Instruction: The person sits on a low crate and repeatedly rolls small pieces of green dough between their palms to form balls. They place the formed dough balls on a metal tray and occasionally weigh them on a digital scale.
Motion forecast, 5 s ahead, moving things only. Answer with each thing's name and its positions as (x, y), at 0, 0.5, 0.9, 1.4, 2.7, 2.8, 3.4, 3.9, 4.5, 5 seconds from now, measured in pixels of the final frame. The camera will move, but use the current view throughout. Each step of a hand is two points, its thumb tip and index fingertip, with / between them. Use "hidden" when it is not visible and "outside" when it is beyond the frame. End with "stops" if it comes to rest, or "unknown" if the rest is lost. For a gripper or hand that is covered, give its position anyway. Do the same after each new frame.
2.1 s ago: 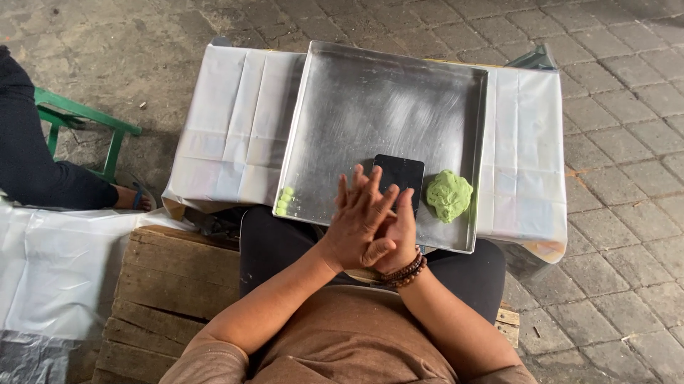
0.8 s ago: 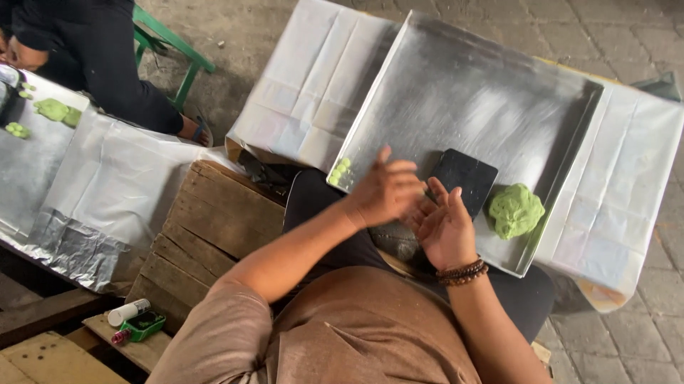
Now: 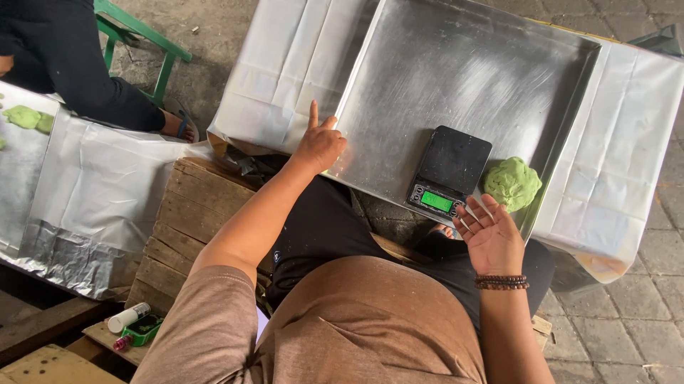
small green dough piece: hidden hidden hidden hidden hidden (505, 206) (477, 187) (457, 172) stops
left hand: (338, 146)/(336, 150) (341, 146)/(336, 146) (338, 146)/(338, 140) (389, 181)/(391, 172) (400, 232)/(399, 228) (400, 230)/(399, 225) (399, 230)/(394, 227) (398, 231)/(392, 229) (399, 231)/(397, 227) (399, 231)/(398, 228)
right hand: (503, 206)/(485, 198) (521, 208)/(513, 203) (504, 204)/(515, 201) (504, 201)/(509, 202) (506, 212)/(510, 203) (507, 213)/(513, 205) (471, 184)/(473, 171) (462, 175)/(462, 170) (491, 195)/(493, 187) (478, 189)/(481, 182)

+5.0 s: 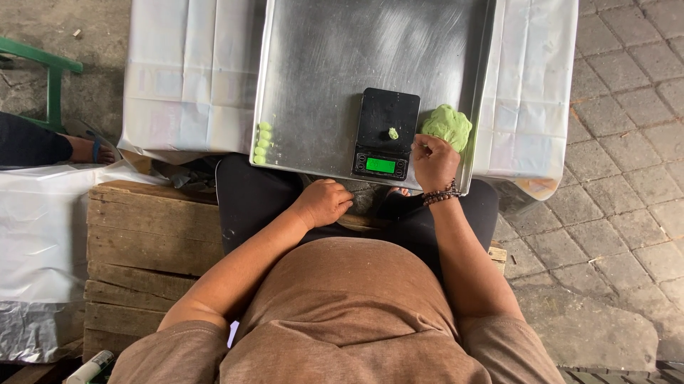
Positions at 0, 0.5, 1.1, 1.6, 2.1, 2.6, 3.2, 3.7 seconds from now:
left hand: (351, 204)/(350, 201) (352, 203)/(351, 201) (366, 146)/(372, 122) (416, 251)/(433, 179) (414, 273)/(449, 189) (405, 244)/(423, 162) (406, 247)/(426, 167) (409, 258)/(429, 183)
right hand: (416, 144)/(417, 137) (392, 139)/(395, 129) (339, 155)/(341, 158) (429, 131)/(369, 101) (434, 139)/(374, 102) (444, 160)/(385, 123) (424, 139)/(368, 116) (442, 147)/(370, 112)

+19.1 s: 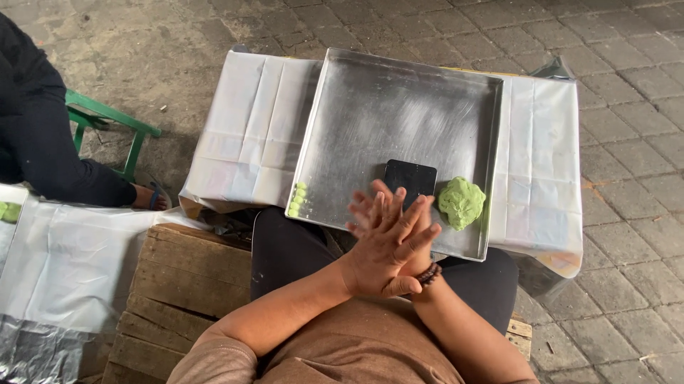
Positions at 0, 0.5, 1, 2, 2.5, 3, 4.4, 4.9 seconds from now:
left hand: (423, 292)/(438, 224) (427, 286)/(444, 220) (424, 281)/(438, 220) (422, 283)/(438, 219) (425, 287)/(441, 227) (425, 287)/(443, 225) (423, 295)/(440, 226) (420, 277)/(433, 213)

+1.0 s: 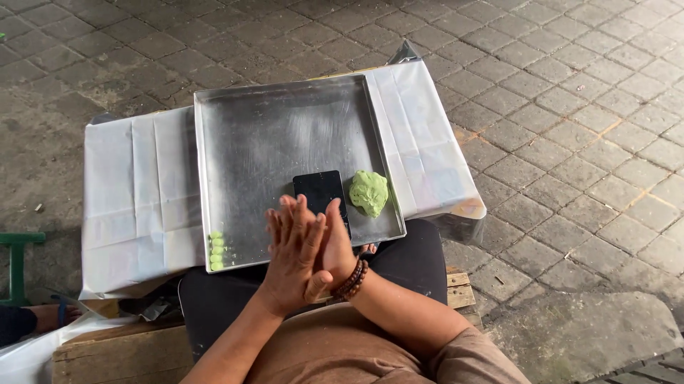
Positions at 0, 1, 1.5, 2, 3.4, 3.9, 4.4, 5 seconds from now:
left hand: (332, 279)/(323, 219) (334, 281)/(325, 218) (335, 284)/(328, 224) (334, 284)/(328, 222) (344, 291)/(334, 223) (335, 276)/(323, 213) (340, 286)/(329, 221) (333, 276)/(321, 213)
right hand: (343, 201)/(284, 194) (320, 210)/(273, 204) (331, 202)/(274, 203) (329, 203)/(276, 200) (336, 202)/(282, 200) (320, 210)/(271, 202) (335, 198)/(282, 196) (330, 202)/(277, 201)

